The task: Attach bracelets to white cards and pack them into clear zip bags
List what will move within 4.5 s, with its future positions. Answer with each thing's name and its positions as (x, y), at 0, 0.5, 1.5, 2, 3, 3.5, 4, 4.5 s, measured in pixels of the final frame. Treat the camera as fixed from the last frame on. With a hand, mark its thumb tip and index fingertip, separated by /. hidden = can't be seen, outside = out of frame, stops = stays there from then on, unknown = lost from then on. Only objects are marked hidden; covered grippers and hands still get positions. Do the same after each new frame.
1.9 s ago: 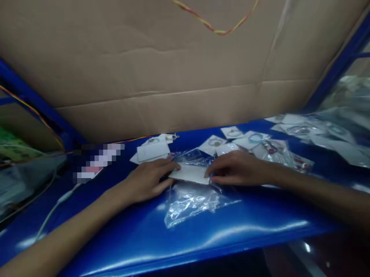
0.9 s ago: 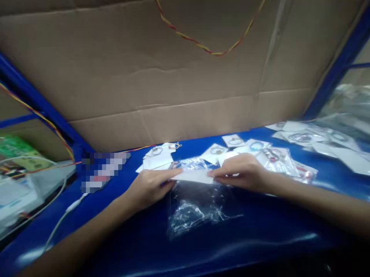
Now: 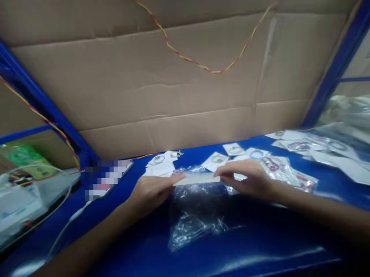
white display card with hang hole: (197, 179) (203, 162) (218, 146) (217, 146) (200, 166) (198, 167) (187, 165) (176, 158)
red cord bracelet: hidden (210, 163) (228, 149) (227, 148) (212, 172) (210, 177) (215, 176) (214, 176)
clear zip bag: (195, 181) (192, 168) (189, 165) (188, 168) hidden hidden hidden hidden
left hand: (173, 184)/(184, 177) (172, 176)/(176, 178) (177, 177)/(175, 189) (176, 174)/(170, 192) (184, 196)/(186, 170) (185, 203)/(196, 181) (175, 187)/(186, 178) (166, 172)/(171, 170)
right hand: (222, 178)/(217, 178) (222, 158)/(221, 156) (228, 142)/(228, 143) (227, 143)/(226, 143) (213, 164)/(212, 156) (212, 171)/(209, 163) stops

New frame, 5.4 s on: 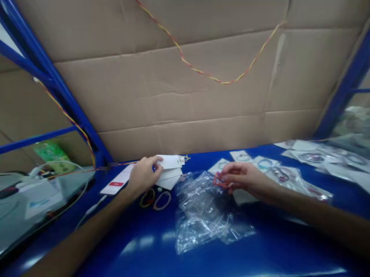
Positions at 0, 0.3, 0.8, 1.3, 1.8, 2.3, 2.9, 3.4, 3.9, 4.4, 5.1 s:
red cord bracelet: (222, 182) (222, 182) (220, 183) (212, 203) (210, 196) (173, 154) (170, 159) (167, 163) stops
plain white card: (245, 196) (245, 196) (245, 196) (245, 196) (245, 196) (245, 196) (239, 175) (243, 167) (224, 169) (210, 183) (202, 178)
clear zip bag: (245, 196) (245, 196) (245, 196) (245, 196) (245, 196) (245, 196) (239, 175) (243, 166) (224, 169) (210, 181) (202, 176)
left hand: (160, 165)/(162, 161) (159, 168)/(160, 164) (181, 177)/(184, 171) (201, 215)/(209, 214) (193, 210)/(204, 204) (167, 165)/(173, 163) (178, 176)/(186, 173) (185, 186)/(194, 181) (190, 189)/(194, 172) (195, 186)/(194, 175) (189, 179)/(187, 177)
right hand: (222, 179)/(222, 176) (222, 180)/(222, 177) (222, 181)/(223, 182) (218, 199)/(210, 194) (218, 199)/(210, 192) (224, 171)/(221, 171) (238, 190)/(227, 165) (235, 169)/(235, 156) (240, 178)/(236, 182) (228, 200)/(211, 181) (231, 175)/(220, 169)

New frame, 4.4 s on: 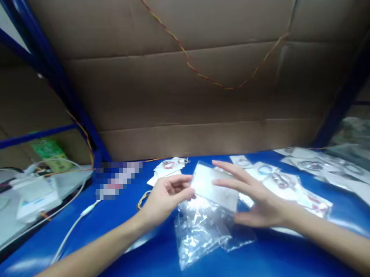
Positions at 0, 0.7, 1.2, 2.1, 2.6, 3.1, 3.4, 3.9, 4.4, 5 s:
plain white card: (214, 187) (206, 182) (208, 182) (210, 182) (225, 162) (220, 157) (186, 156) (170, 174) stops
clear zip bag: (214, 185) (207, 181) (208, 180) (208, 181) (191, 169) (196, 183) (195, 188) (198, 182) (202, 165) (206, 186)
left hand: (197, 190)/(196, 179) (191, 182)/(189, 180) (194, 183)/(189, 181) (196, 185)/(191, 184) (184, 174)/(179, 169) (186, 187)/(192, 189) (193, 200)/(197, 198) (190, 190)/(194, 190) (190, 188)/(192, 167) (199, 218)/(209, 195)
right hand: (230, 206)/(214, 185) (234, 180)/(223, 174) (223, 182)/(219, 175) (222, 182)/(230, 182) (235, 158)/(235, 163) (229, 160)/(228, 155) (192, 157)/(197, 159) (206, 161)/(203, 165) (212, 163)/(211, 159) (228, 172)/(224, 164)

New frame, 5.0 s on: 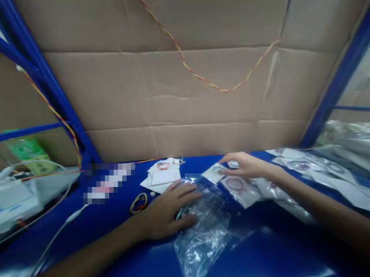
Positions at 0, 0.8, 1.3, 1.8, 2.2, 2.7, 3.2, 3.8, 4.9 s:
white card with dark bracelet: (214, 173) (216, 173) (221, 158) (228, 210) (224, 215) (226, 213) (226, 214) (235, 208) (218, 181)
clear zip bag: (214, 173) (216, 173) (221, 158) (228, 210) (224, 215) (226, 213) (226, 214) (235, 208) (218, 180)
left hand: (195, 220)/(204, 196) (194, 203)/(197, 203) (194, 200)/(192, 201) (195, 200)/(185, 203) (195, 199)/(189, 201) (189, 187)/(195, 194) (190, 197)/(192, 192) (184, 197)/(186, 187) (189, 216)/(200, 217)
right hand: (223, 172)/(218, 165) (218, 180)/(215, 175) (226, 161)/(219, 158) (210, 185)/(199, 180) (206, 199)/(203, 201) (208, 193)/(206, 195) (208, 191)/(205, 195) (206, 182)/(199, 184) (217, 170)/(210, 171)

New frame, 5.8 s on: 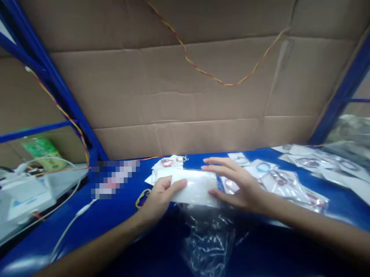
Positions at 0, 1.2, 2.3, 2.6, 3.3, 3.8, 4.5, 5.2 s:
white card with dark bracelet: (194, 187) (191, 179) (197, 177) (203, 173) (178, 154) (172, 153) (171, 165) (171, 165)
clear zip bag: (195, 187) (193, 177) (195, 178) (192, 180) hidden hidden hidden hidden
white card with green bracelet: (238, 158) (238, 158) (238, 158) (238, 158) (238, 158) (238, 158) (234, 156) (229, 152)
clear zip bag: (238, 158) (238, 158) (238, 158) (238, 158) (238, 158) (238, 158) (234, 156) (228, 153)
left hand: (188, 180)/(190, 187) (181, 177)/(188, 175) (187, 181)/(179, 197) (188, 180)/(185, 195) (194, 199)/(190, 176) (196, 205)/(196, 184) (193, 194)/(194, 188) (180, 176)/(183, 163)
right hand: (212, 191)/(203, 169) (211, 176)/(209, 177) (216, 177)/(221, 178) (218, 176)/(227, 177) (182, 157)/(185, 156) (176, 156)/(178, 154) (225, 160)/(224, 157) (234, 140)/(226, 146)

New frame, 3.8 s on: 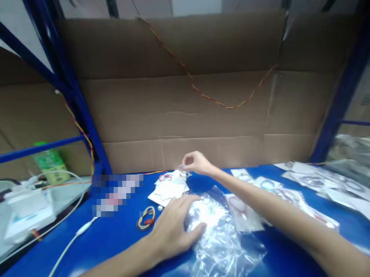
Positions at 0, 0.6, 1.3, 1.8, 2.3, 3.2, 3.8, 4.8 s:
white card with dark bracelet: (180, 170) (182, 182) stops
white card with green bracelet: (241, 175) (238, 174) (233, 170) (211, 202) (199, 189) (207, 194) (216, 187) hidden
clear zip bag: (241, 175) (238, 174) (232, 171) (212, 202) (202, 188) (209, 193) (211, 190) (205, 190)
left hand: (202, 225)/(201, 202) (199, 213)/(200, 205) (186, 193)/(189, 180) (185, 209)/(199, 200) (188, 195)/(190, 198) (193, 202)/(196, 209) (194, 203)/(198, 208) (192, 195)/(194, 189)
right hand: (181, 171)/(182, 169) (229, 177)/(227, 173) (238, 158)/(230, 162) (223, 229)/(209, 189) (226, 186)/(224, 190) (221, 198)/(226, 193) (228, 178)/(228, 177) (212, 189)/(205, 181)

